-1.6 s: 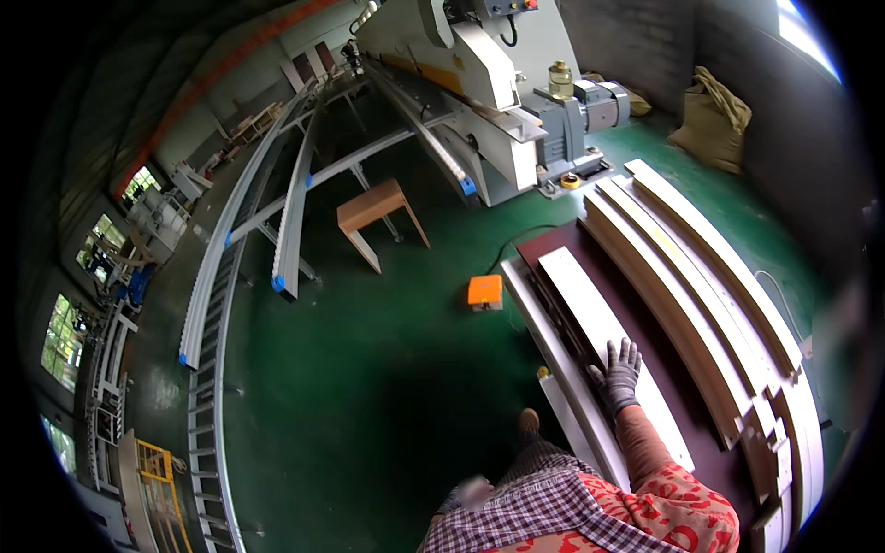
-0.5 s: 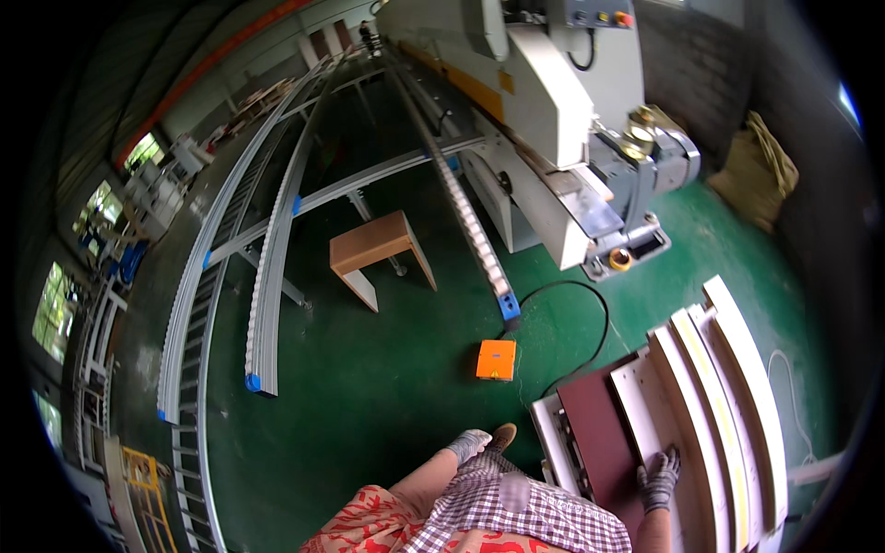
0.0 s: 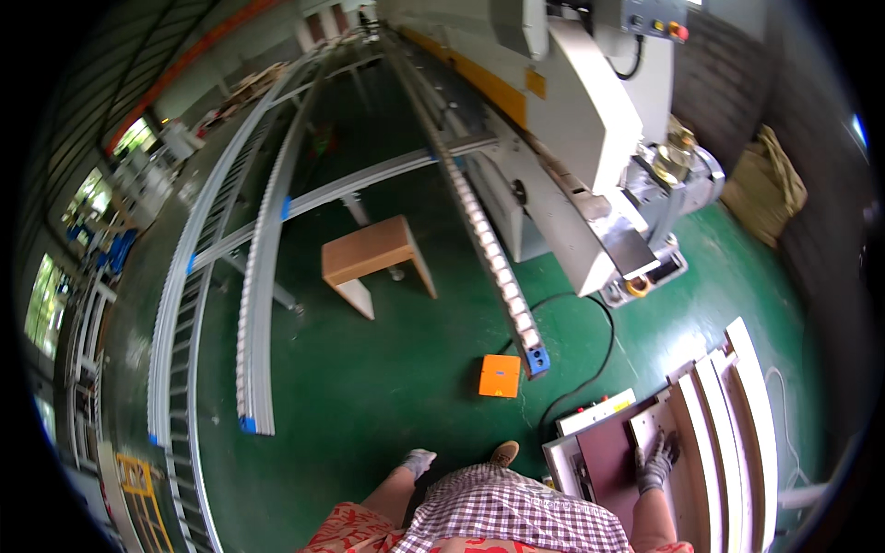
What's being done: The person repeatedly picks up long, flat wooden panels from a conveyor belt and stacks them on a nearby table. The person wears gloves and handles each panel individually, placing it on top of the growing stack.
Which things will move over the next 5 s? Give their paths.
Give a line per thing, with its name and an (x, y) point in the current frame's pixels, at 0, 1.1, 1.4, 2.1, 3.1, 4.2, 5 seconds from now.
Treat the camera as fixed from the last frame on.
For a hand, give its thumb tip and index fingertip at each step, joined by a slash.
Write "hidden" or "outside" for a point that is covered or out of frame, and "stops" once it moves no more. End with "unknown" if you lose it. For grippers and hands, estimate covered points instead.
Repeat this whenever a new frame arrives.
long white wooden panel with drilled holes: (666, 484) (655, 475) (653, 480) (654, 477) (659, 503) hidden hidden
left hand: (438, 453)/(436, 458) (462, 449)/(459, 451) (469, 450)/(464, 450) (464, 454)/(459, 453) (460, 459)/(456, 460) (435, 481)/(434, 484) (445, 468)/(444, 474)
right hand: (639, 454)/(664, 433) (627, 443)/(653, 430) (627, 445)/(653, 432) (629, 447)/(654, 433) (652, 489)/(675, 483) unknown

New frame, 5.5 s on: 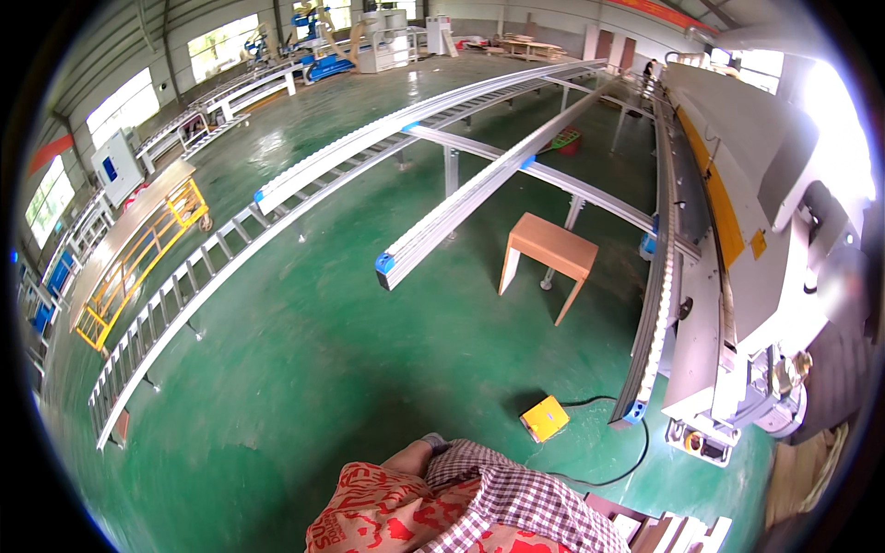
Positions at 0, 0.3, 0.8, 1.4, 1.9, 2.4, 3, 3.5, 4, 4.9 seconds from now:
left hand: (453, 445)/(442, 447) (457, 440)/(447, 441) (467, 436)/(460, 434) (447, 444)/(443, 445) (454, 443)/(448, 443) (445, 449)/(439, 444) (467, 432)/(459, 430) (470, 426)/(460, 423) (481, 421)/(470, 419) (485, 423)/(474, 422)

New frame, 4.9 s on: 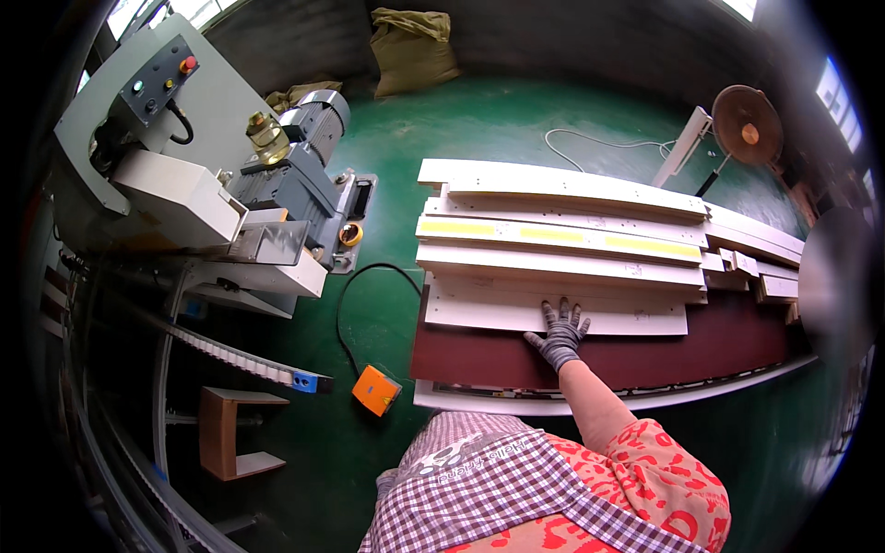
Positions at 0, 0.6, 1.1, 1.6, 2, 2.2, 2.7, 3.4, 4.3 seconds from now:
left hand: (398, 463)/(403, 469) (413, 466)/(413, 472) (399, 476)/(409, 479) (396, 478)/(401, 478) (391, 479)/(396, 480) (396, 484)/(402, 484) (401, 484)/(407, 483) (377, 465)/(384, 466) (292, 446)/(308, 445)
right hand: (526, 337)/(547, 304) (506, 338)/(523, 297) (485, 330)/(498, 290) unknown

